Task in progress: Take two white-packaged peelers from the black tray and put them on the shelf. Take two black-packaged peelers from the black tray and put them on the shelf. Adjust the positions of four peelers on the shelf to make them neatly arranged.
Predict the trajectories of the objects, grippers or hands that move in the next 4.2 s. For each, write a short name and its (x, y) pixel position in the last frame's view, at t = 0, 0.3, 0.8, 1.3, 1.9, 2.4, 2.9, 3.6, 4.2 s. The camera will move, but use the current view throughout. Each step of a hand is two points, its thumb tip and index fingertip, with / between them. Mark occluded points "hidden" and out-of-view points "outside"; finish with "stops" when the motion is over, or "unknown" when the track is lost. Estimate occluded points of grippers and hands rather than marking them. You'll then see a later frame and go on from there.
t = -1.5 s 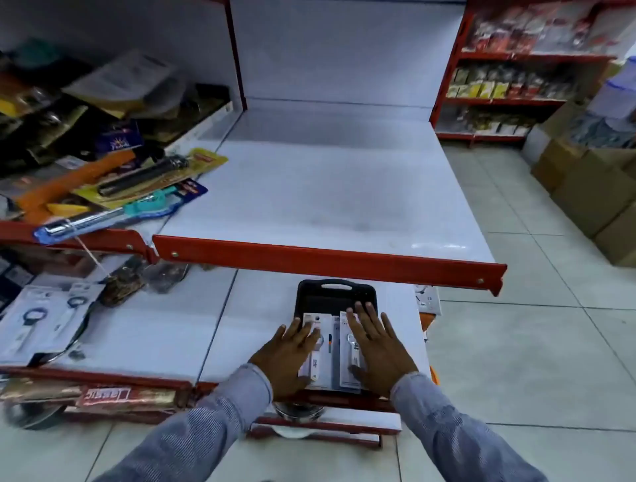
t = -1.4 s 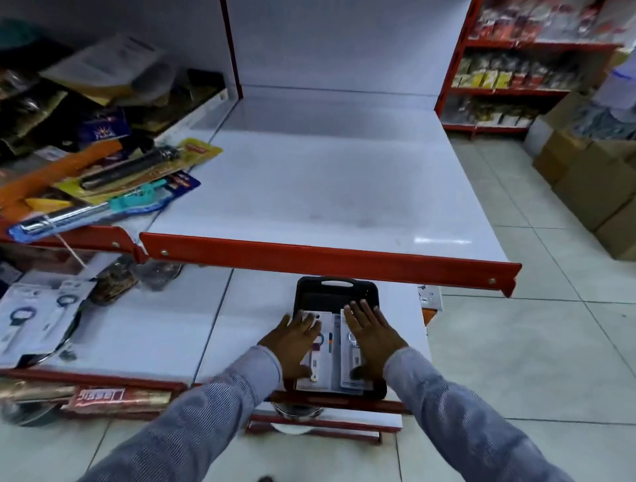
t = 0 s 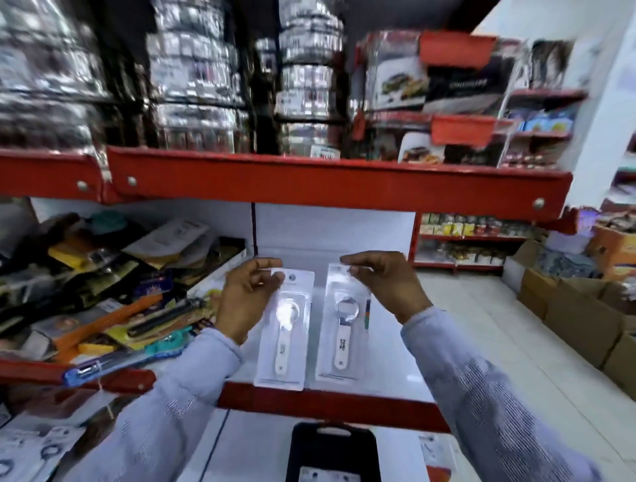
white-handled peeler in blister pack: (285, 329) (286, 341) (298, 350) stops
white-handled peeler in blister pack: (344, 324) (340, 339) (341, 358) stops
black-handled peeler in blister pack: hidden hidden outside outside outside (307, 466) (358, 346) (379, 356) (379, 366)
black-handled peeler in blister pack: hidden hidden outside outside outside (355, 457) (424, 344) (422, 362) (425, 372)
left hand: (279, 279)/(281, 267) (286, 302)/(285, 298) (317, 361)/(298, 306) outside/(324, 479) outside/(314, 455) (305, 463)/(316, 449) (357, 306)/(350, 287) (384, 367)/(386, 326) (384, 389)/(386, 345)
right hand: (352, 274)/(343, 264) (341, 292)/(337, 285) (346, 347)/(367, 297) outside/(349, 466) outside/(349, 460) (362, 452)/(353, 442) (428, 291)/(417, 280) (422, 367)/(411, 331) (426, 386)/(409, 344)

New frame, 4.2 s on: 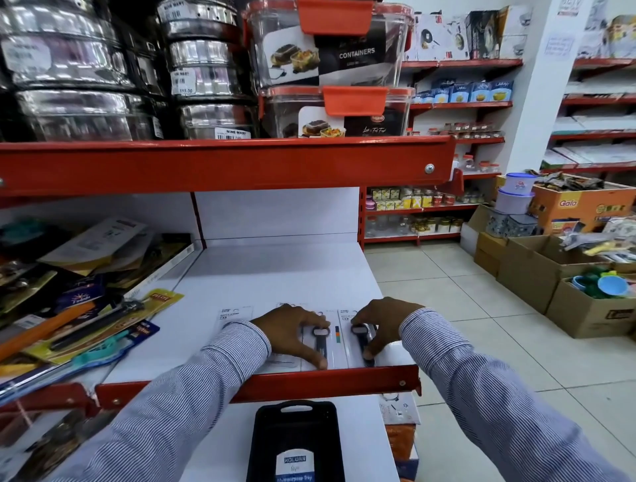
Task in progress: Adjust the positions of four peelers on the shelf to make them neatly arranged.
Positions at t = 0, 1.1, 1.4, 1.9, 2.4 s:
white-handled peeler in blister pack: (230, 324) (230, 324) (230, 324) (230, 324) (239, 346)
white-handled peeler in blister pack: (281, 356) (279, 339) (282, 343) stops
left hand: (325, 363)/(329, 321) (285, 357)/(287, 315) (282, 372)/(289, 322) (283, 366)/(289, 314) (234, 373)/(252, 319)
right hand: (365, 354)/(351, 317) (367, 353)/(336, 331) stops

